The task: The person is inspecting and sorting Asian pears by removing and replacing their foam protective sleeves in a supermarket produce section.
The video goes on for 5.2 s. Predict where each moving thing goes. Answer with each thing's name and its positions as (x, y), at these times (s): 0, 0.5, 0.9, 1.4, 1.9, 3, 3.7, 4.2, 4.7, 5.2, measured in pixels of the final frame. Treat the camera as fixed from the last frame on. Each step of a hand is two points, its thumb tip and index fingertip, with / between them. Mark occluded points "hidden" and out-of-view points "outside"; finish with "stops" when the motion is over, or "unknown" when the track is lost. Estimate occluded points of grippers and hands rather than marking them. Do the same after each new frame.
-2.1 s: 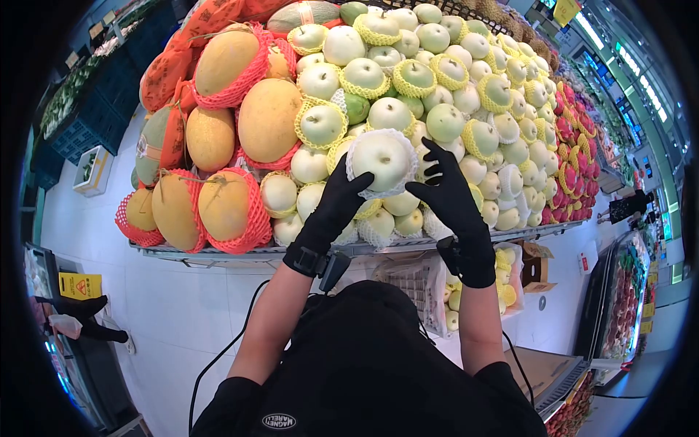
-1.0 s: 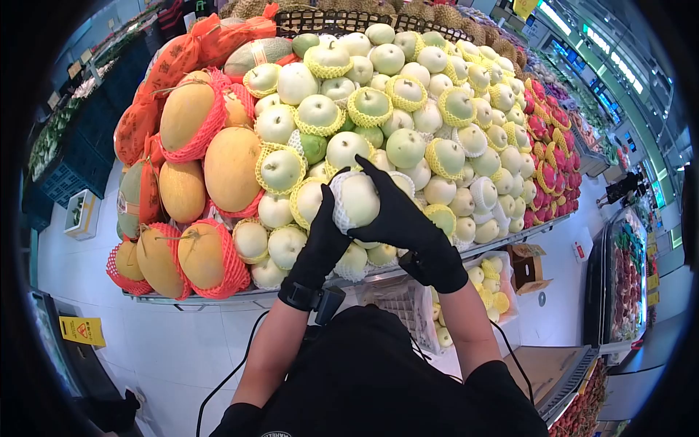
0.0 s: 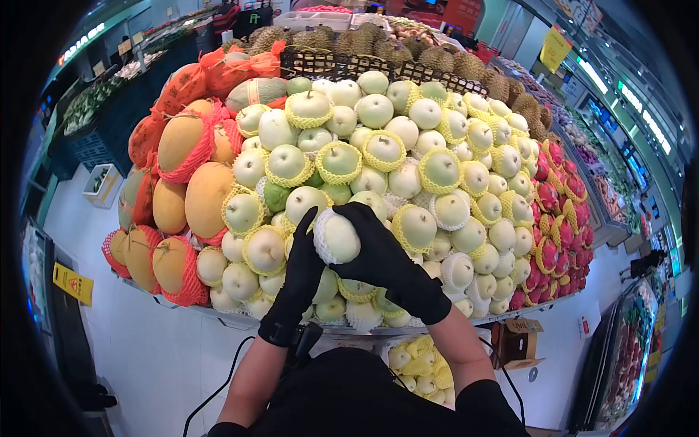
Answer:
pale pear in white foam sleeve: (336, 237) (308, 193) (277, 139) (269, 80) (268, 85) (267, 98) (274, 96) stops
left hand: (332, 247)/(316, 212) (204, 212)/(229, 198) (194, 199)/(214, 193) (203, 200)/(215, 193) (206, 203)/(214, 194) (202, 202)/(213, 194) (195, 204)/(203, 197) (201, 225)/(209, 214) (201, 231)/(206, 228) (209, 234)/(207, 250)
right hand: (336, 265)/(339, 210) (303, 220)/(301, 165) (271, 167)/(265, 109) (263, 99)/(260, 60) (259, 101)/(263, 74) (258, 102)/(265, 77) (293, 136)/(297, 120) (319, 250)/(329, 246) (354, 308)/(359, 317) (392, 324)/(395, 329)

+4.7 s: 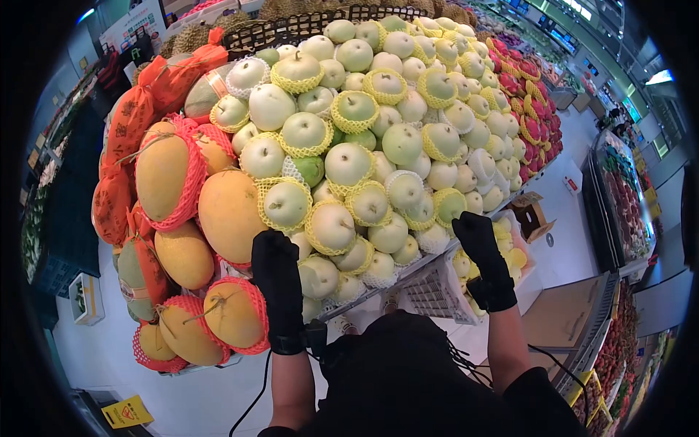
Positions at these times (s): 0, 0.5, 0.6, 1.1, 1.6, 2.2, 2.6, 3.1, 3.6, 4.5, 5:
large bare pale green pear: hidden hidden hidden hidden (506, 225) (506, 225) (506, 225) (506, 225) (505, 222) (530, 232) (533, 224)
left hand: (272, 246)/(276, 238) (291, 240)/(295, 260) (311, 234)/(313, 255) (386, 221)/(394, 243) (442, 226)/(445, 246) (473, 223)/(478, 236) (475, 222)/(480, 236) (464, 227)/(469, 239) (454, 229)/(460, 242) (481, 224)/(483, 230) (504, 233)/(503, 226)
right hand: (454, 224)/(460, 229) (484, 220)/(483, 225) (493, 218)/(492, 225) (528, 234)/(522, 240) (523, 266)/(523, 268) (516, 280)/(515, 281) (515, 263)/(517, 259) (509, 225)/(516, 225) (498, 223)/(509, 221) (523, 239)/(534, 226) (531, 236)/(534, 210)

